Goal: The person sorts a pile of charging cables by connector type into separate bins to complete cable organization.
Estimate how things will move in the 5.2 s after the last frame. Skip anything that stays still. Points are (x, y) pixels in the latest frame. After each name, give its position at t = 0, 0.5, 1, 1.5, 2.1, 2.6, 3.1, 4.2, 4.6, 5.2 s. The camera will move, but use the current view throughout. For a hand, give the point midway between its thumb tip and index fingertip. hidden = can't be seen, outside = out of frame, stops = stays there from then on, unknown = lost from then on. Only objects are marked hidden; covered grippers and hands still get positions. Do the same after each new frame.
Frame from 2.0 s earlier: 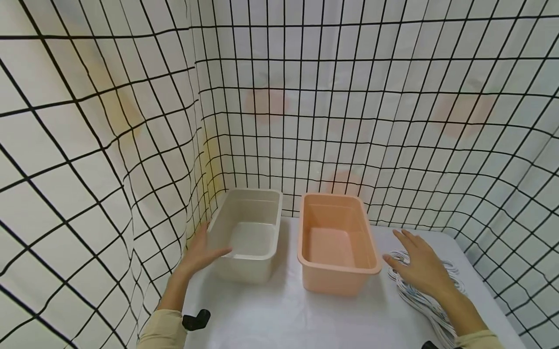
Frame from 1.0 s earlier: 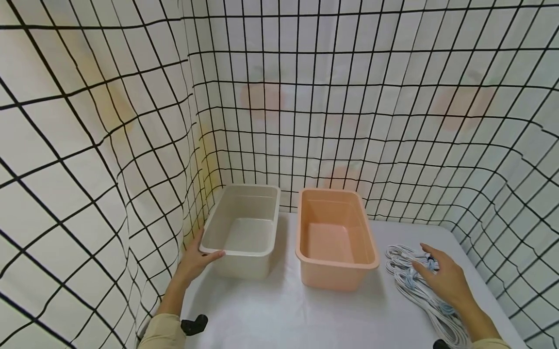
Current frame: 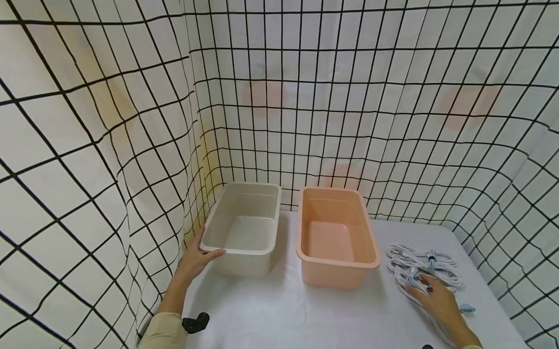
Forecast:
small coiled light-blue charging cable: (415, 278) (416, 280) (419, 277) (417, 274) (422, 260) (415, 239) (402, 224) (365, 208) (357, 207) (345, 204)
right hand: (418, 278) (415, 280) (422, 279) (424, 275) (426, 261) (421, 242) (408, 227) (372, 211) (365, 209) (352, 207)

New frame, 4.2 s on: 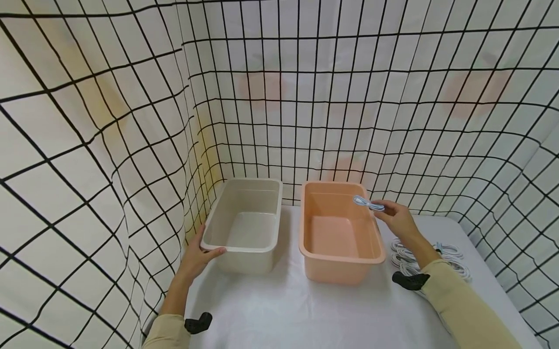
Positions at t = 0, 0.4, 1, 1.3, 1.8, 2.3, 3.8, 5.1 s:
small coiled light-blue charging cable: (369, 204) (361, 203) (348, 200) (342, 199) (331, 200) (316, 199) (270, 194) (258, 224)
right hand: (376, 206) (369, 204) (356, 202) (349, 201) (338, 202) (324, 201) (278, 194) (282, 195)

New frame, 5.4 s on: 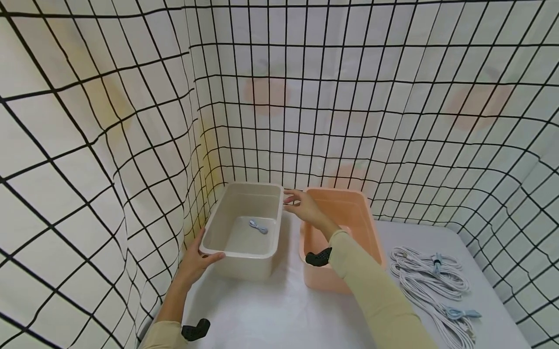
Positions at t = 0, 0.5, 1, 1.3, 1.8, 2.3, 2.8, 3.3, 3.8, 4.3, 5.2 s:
right hand: (289, 200) (296, 202) (304, 202) (309, 199) (323, 203) (337, 203) (349, 205) (357, 211) (367, 216) (379, 223) (396, 235)

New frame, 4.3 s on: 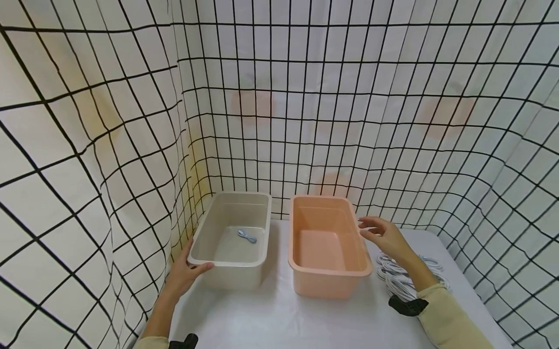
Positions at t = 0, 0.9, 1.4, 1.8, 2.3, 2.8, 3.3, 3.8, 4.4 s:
small coiled light-blue charging cable: (445, 310) (445, 310) (445, 310) (445, 310) (445, 310) (445, 310) (443, 308) (438, 298) (432, 284)
right hand: (363, 226) (379, 237) (390, 250) (404, 261) (417, 273) (432, 290) (440, 310) unknown

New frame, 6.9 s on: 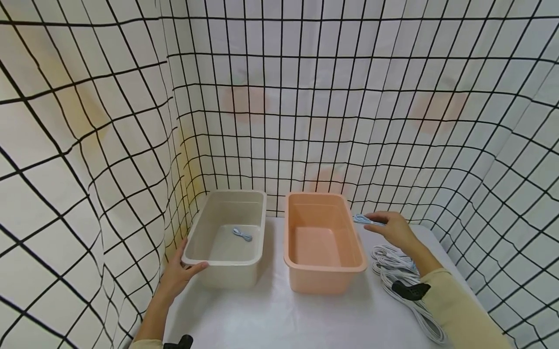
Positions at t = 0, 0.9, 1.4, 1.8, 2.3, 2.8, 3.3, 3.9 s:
small coiled light-blue charging cable: (365, 220) (336, 212) (317, 211) (290, 207) (269, 203) (260, 204) (222, 251) (222, 251)
right hand: (367, 221) (340, 213) (322, 212) (297, 211) (277, 207) (267, 207) (250, 197) (253, 203)

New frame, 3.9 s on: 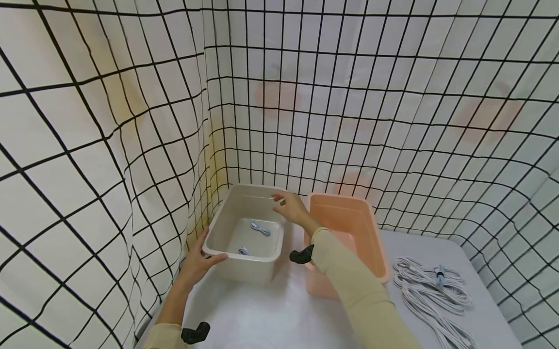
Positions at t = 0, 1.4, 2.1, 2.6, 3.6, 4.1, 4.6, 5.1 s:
right hand: (275, 201) (297, 204) (314, 205) (330, 207) (374, 212) (386, 216) (401, 223) (416, 232)

